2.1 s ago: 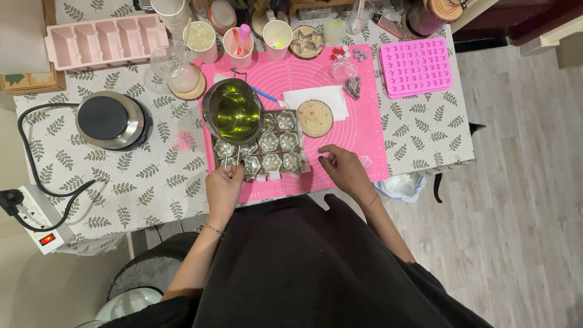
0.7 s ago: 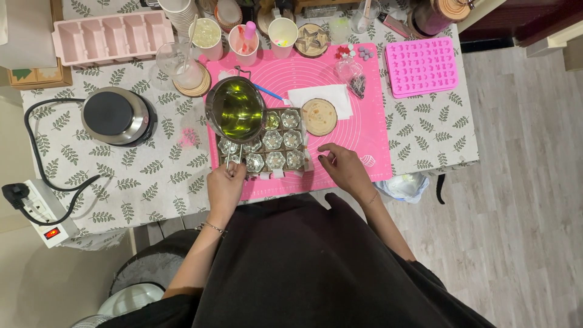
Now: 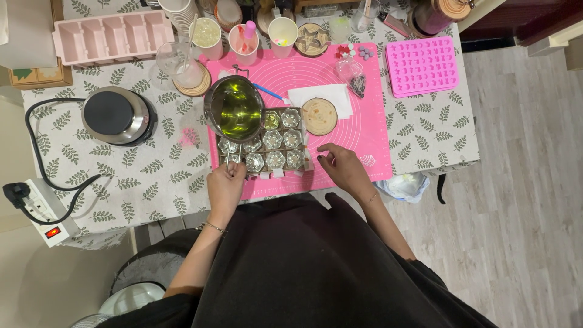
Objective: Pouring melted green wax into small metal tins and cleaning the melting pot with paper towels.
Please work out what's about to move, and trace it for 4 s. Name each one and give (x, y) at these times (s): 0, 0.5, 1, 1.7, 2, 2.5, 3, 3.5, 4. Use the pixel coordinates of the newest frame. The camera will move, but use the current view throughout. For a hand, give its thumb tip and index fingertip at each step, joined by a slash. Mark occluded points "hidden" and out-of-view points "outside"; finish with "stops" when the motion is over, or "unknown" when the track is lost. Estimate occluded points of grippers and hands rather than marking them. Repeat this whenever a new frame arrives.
steel melting pot with wire handle: (235, 108) (237, 105) (258, 100) (265, 100) stops
left hand: (241, 164)/(236, 180) (247, 161)/(248, 177) (259, 158)/(255, 171) (264, 154)/(256, 171) (264, 154)/(257, 171) (263, 155)/(255, 171) (263, 155)/(257, 172) (261, 153)/(252, 170) (262, 152)/(256, 167)

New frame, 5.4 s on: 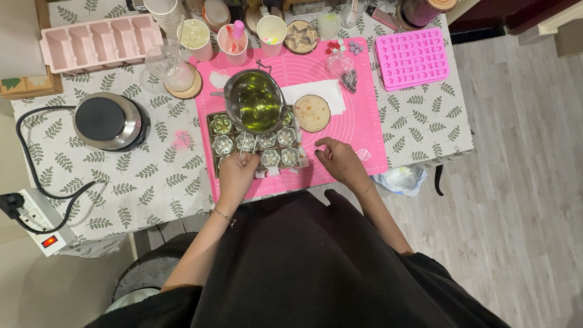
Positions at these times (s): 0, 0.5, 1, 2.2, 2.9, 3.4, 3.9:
steel melting pot with wire handle: (254, 101) (261, 117) (263, 119) (262, 119) (242, 119) (238, 125) (241, 126)
left hand: (254, 156)/(244, 172) (255, 171)/(248, 183) (256, 171)/(248, 182) (256, 172)/(249, 183) (246, 175)/(245, 184) (241, 179)/(234, 192) (242, 179)/(235, 187)

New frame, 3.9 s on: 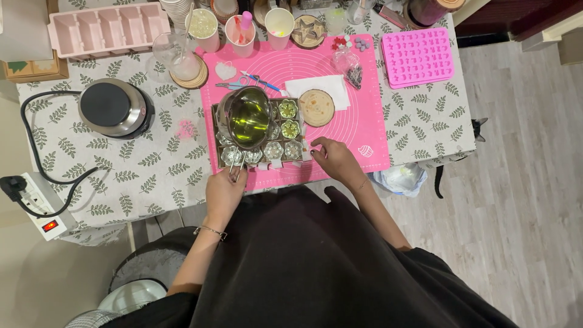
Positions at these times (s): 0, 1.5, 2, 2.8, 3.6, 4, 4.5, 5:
steel melting pot with wire handle: (244, 118) (241, 118) (244, 118) (246, 118) (212, 125) (214, 131) (225, 132) (226, 133)
left hand: (243, 170)/(236, 178) (242, 170)/(235, 181) (243, 169)/(237, 177) (244, 170)/(238, 180) (224, 181)/(221, 194) (222, 185)/(218, 198) (228, 184)/(222, 197) (230, 184)/(224, 196)
right hand: (315, 153)/(315, 145) (313, 153)/(313, 145) (312, 155)/(313, 147) (311, 155)/(312, 147) (299, 152)/(296, 146) (290, 154)/(287, 148) stops

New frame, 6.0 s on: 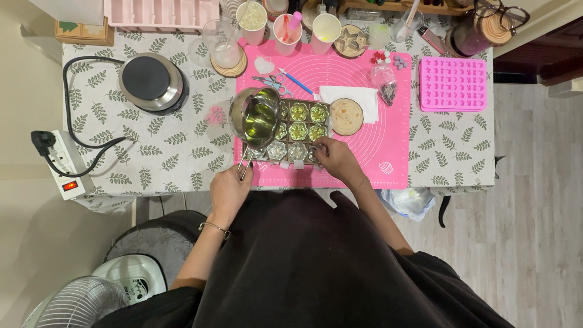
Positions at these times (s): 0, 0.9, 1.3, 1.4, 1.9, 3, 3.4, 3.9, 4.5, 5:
steel melting pot with wire handle: (256, 118) (256, 117) (256, 118) (256, 117) (240, 111) (229, 117) stops
left hand: (249, 169)/(242, 177) (250, 169)/(242, 178) (250, 169)/(243, 178) (250, 169)/(243, 178) (244, 166)/(240, 179) (231, 170)/(225, 178) stops

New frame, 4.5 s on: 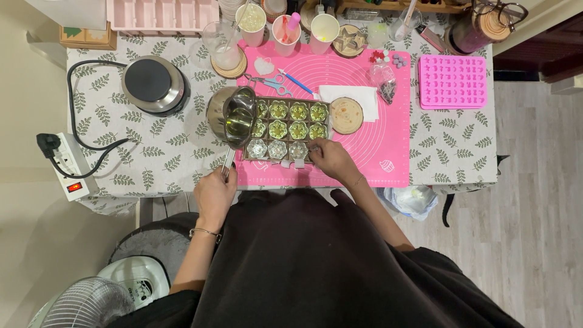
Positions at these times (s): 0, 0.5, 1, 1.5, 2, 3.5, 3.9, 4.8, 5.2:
steel melting pot with wire handle: (231, 118) (232, 117) (232, 116) (231, 115) (233, 114) (235, 139) (240, 138) stops
left hand: (232, 169)/(228, 177) (232, 169)/(227, 177) (232, 168)/(226, 177) (231, 167)/(226, 176) (232, 165)/(227, 175) (227, 188)/(221, 196) (227, 190)/(222, 195) stops

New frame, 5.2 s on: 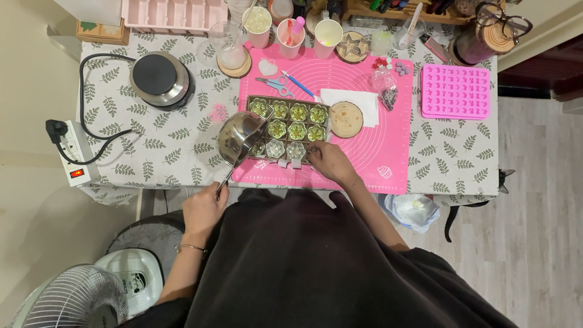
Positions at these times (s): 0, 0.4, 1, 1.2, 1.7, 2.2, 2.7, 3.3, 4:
steel melting pot with wire handle: (242, 138) (241, 136) (239, 136) (239, 138) (226, 129) (209, 112) (53, 67) outside outside
white paper towel: hidden hidden hidden hidden hidden outside outside outside (125, 44)
left hand: (226, 187)/(219, 192) (227, 186)/(219, 192) (228, 186)/(223, 191) (229, 186)/(223, 194) (228, 183)/(226, 197) (225, 171)/(225, 182) (100, 133)/(113, 148) (47, 112)/(59, 125) (85, 82)/(94, 103)
right hand: (313, 154)/(310, 149) (314, 156)/(311, 150) (314, 156)/(313, 150) (316, 154)/(315, 149) (317, 150)/(315, 144) (318, 146)/(317, 139) (188, 44)/(183, 31) outside (135, 18)/(131, 12)

